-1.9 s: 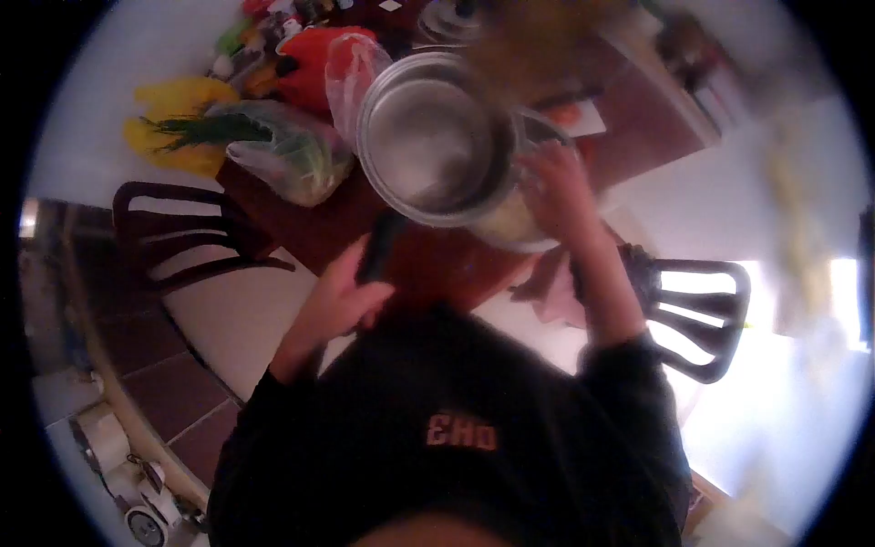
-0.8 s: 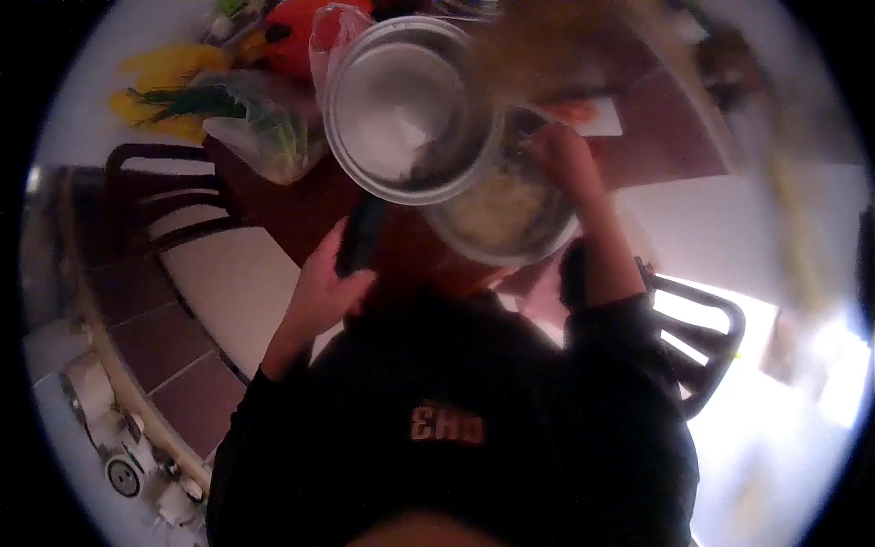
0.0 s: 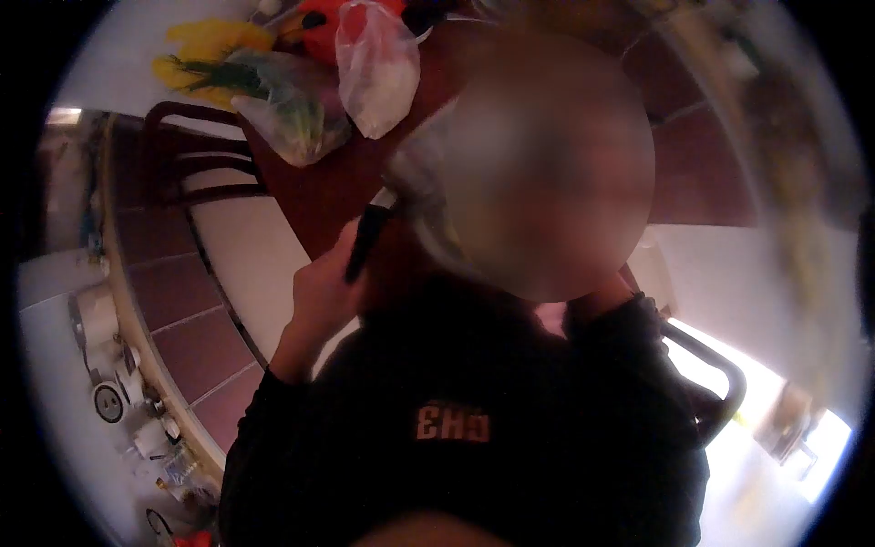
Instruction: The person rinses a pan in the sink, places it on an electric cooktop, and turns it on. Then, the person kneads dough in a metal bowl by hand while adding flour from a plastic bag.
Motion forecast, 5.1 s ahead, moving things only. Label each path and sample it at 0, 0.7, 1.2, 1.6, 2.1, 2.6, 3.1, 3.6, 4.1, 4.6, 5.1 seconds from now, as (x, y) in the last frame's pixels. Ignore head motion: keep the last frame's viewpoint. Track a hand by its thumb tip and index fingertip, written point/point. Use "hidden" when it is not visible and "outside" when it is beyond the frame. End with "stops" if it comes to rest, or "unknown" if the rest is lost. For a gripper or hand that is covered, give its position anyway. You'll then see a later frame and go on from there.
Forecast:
steel saucepan with black handle: (458, 178) (459, 147) outside outside outside outside outside outside hidden hidden hidden
lump of dough: (499, 232) (493, 232) (481, 226) (478, 231) (476, 228) (478, 235) (483, 228) stops
left hand: (362, 269)/(357, 216) (347, 278)/(336, 228) (422, 30)/(418, 42) outside outside outside unknown
right hand: (522, 210)/(516, 205) (499, 182)/(495, 170) (500, 210)/(489, 186) (491, 198)/(484, 170) (491, 193)/(484, 170) (494, 188)/(482, 163) (489, 222)/(479, 199) (479, 246)/(470, 222) (464, 238)/(459, 212) (462, 254)/(457, 221) (458, 257)/(452, 223)

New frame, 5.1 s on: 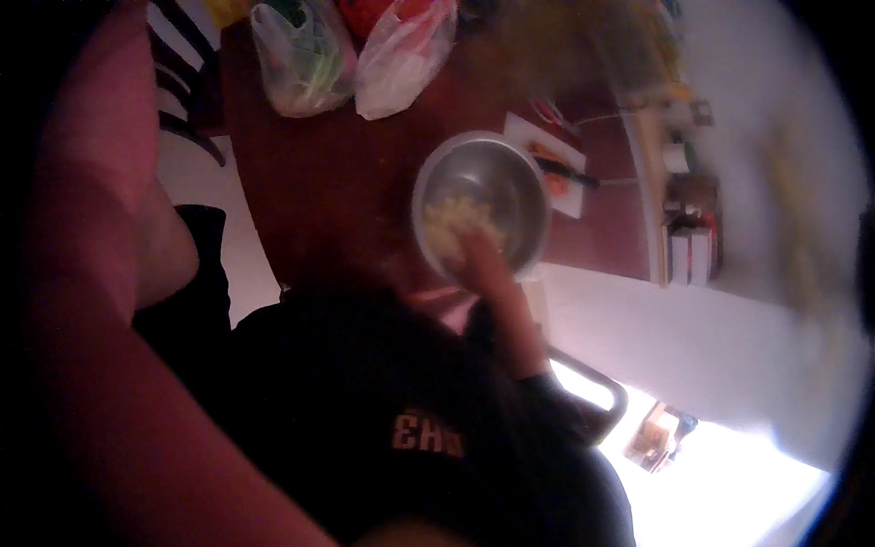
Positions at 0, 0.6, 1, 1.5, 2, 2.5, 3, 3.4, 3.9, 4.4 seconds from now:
left hand: (276, 107)/(289, 45) (289, 126)/(300, 59) (295, 124)/(306, 57) (325, 107)/(334, 41) (395, 48)/outside (413, 207)/(407, 197) (457, 220)/(452, 221) (464, 226)/(457, 219) (460, 229)/(458, 220) (474, 224)/(472, 216)
right hand: (457, 259)/(458, 227) (456, 260)/(458, 228) (458, 258)/(460, 228) (460, 254)/(464, 222) (477, 244)/(480, 218) (498, 219)/(499, 201) (455, 213)/(453, 195) (482, 202)/(478, 186) (473, 209)/(466, 194) (502, 191)/(501, 179)

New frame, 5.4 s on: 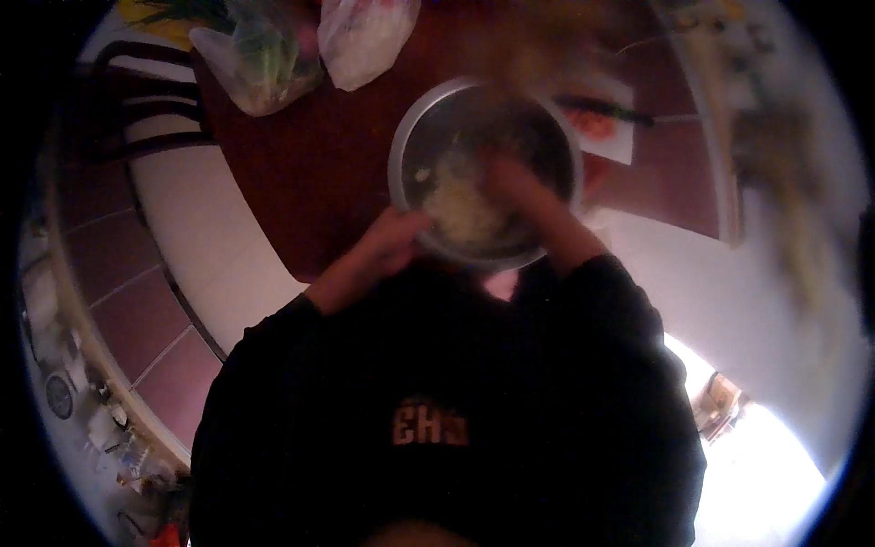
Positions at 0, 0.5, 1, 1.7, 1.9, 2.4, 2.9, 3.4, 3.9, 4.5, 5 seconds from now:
metal mixing bowl: (485, 172) (485, 173) (491, 177) (482, 173) (482, 176) (473, 160) (468, 161) (477, 163) (494, 162) (482, 157) (483, 156)
lump of dough: (465, 201) (463, 200) (460, 200) (455, 199) (441, 196) (466, 184) (446, 177) (456, 159) (483, 165) (454, 154) (451, 163)
right hand: (481, 176)/(472, 149) (491, 190)/(486, 162) (454, 198)/(454, 171) (446, 189)/(435, 167) (457, 230)/(430, 213) (490, 204)/(476, 178) (471, 154)/(463, 135) (441, 217)/(427, 198) (486, 213)/(475, 204) (444, 193)/(430, 173) (448, 202)/(433, 182)

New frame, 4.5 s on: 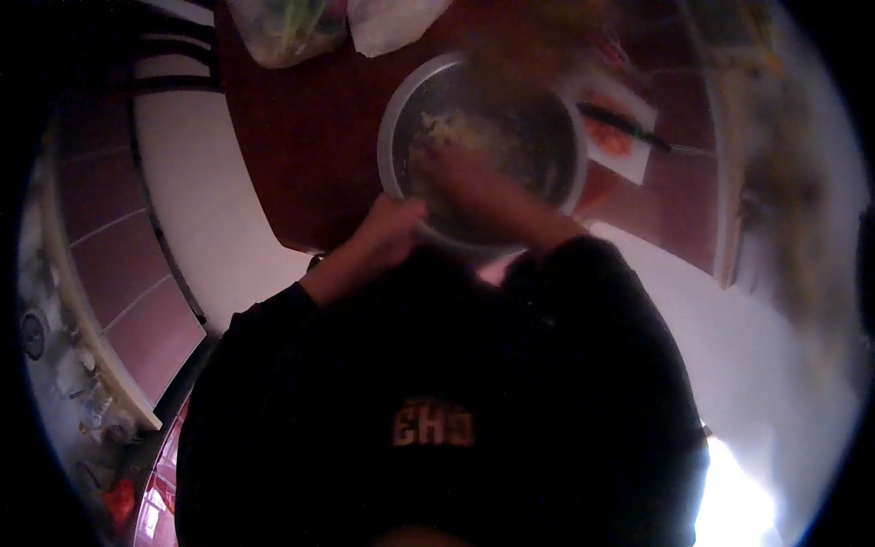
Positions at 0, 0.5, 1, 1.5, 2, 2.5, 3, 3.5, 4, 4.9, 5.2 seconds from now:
metal mixing bowl: (481, 155) (485, 154) (481, 150) (473, 149) (473, 160) (455, 164) (430, 156) (427, 161) (415, 144) stops
lump of dough: (453, 148) (448, 157) (478, 142) (444, 156) (442, 158) (436, 177) (414, 156) (390, 155) (392, 148) (405, 152) (411, 158)
left hand: (432, 207)/(440, 181) (434, 207)/(437, 192) (431, 207)/(436, 188) (429, 205)/(433, 189) (420, 219)/(429, 198) (403, 210)/(412, 189) (375, 212)/(383, 194) (370, 211)/(381, 188) (363, 211)/(372, 202) (363, 203)/(373, 188) (363, 204)/(372, 189)
right hand: (435, 186)/(424, 164) (438, 196)/(427, 173) (454, 196)/(442, 177) (447, 200)/(444, 180) (432, 155)/(433, 136) (443, 168)/(449, 158) (436, 187)/(444, 168) (423, 144)/(440, 131) (409, 154)/(397, 124) (414, 146)/(414, 130) (393, 203)/(393, 195)

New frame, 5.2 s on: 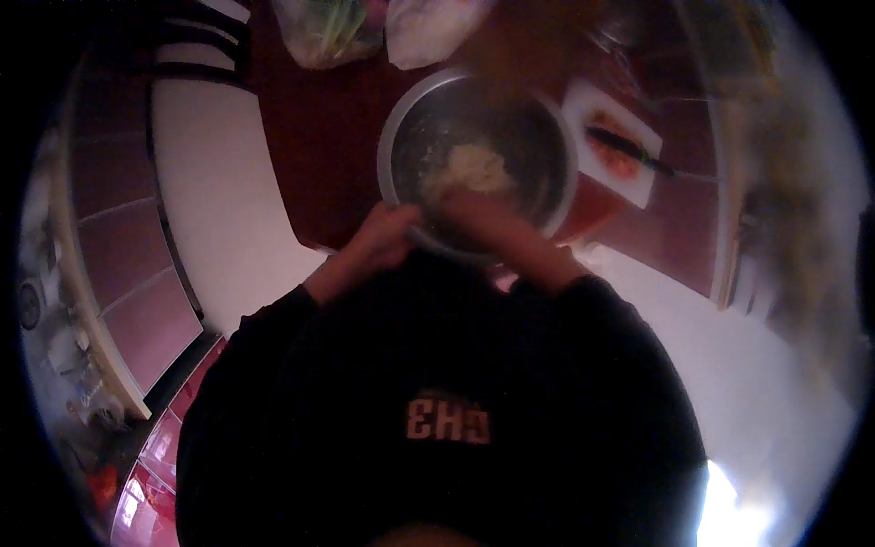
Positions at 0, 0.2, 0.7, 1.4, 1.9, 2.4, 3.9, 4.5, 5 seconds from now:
lump of dough: (472, 175) (457, 183) (447, 182) (442, 180) (431, 184) (453, 181) (443, 188) (444, 161) (451, 154)
left hand: (424, 215)/(431, 201) (424, 216)/(429, 202) (432, 220)/(440, 197) (418, 222)/(424, 208) (418, 227)/(425, 209) (426, 222)/(432, 202) (424, 217)/(430, 199) (421, 227)/(412, 192) (421, 229)/(414, 206)
right hand: (450, 218)/(448, 210) (456, 165)/(454, 156) (452, 177)/(441, 160) (453, 158)/(448, 146) (426, 203)/(418, 190) (464, 237)/(462, 226) (461, 230)/(463, 211) (479, 155)/(490, 139) (433, 171)/(430, 154)

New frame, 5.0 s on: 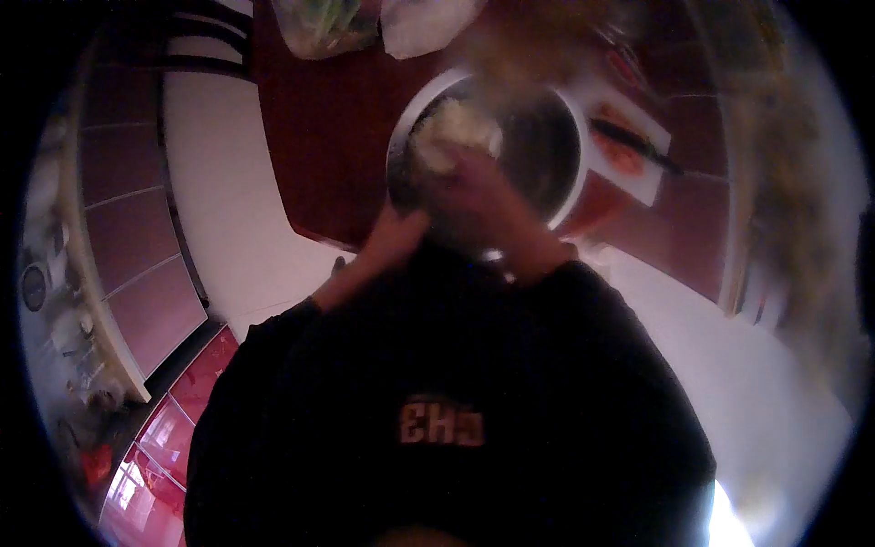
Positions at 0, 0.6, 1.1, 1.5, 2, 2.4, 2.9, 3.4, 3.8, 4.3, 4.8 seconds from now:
metal mixing bowl: (487, 163) (474, 148) (488, 151) (508, 143) (511, 133) stops
lump of dough: (455, 137) (462, 150) (465, 155) (496, 155) (520, 143) (533, 147) (518, 160) (519, 149) (503, 120) (490, 104) (502, 111)
clear plastic bag of flour: (429, 22) (429, 22) (429, 22) (429, 22) (429, 22) outside outside outside (397, 8) (384, 8) (393, 21)
left hand: (423, 212)/(417, 190) (419, 202)/(428, 188) (434, 212)/(439, 199) (445, 196)/(457, 191) outside outside outside outside (347, 21)/(367, 20) (372, 18)/(374, 10) (360, 42)/(373, 28)
right hand: (436, 154)/(434, 137) (494, 204)/(489, 180) (453, 173)/(442, 151) (504, 168)/(489, 142) (512, 175)/(500, 152) (518, 181)/(514, 159) (509, 205)/(504, 185) (527, 199)/(518, 171) (514, 167)/(509, 146) (506, 131)/(503, 116) (524, 145)/(519, 123)

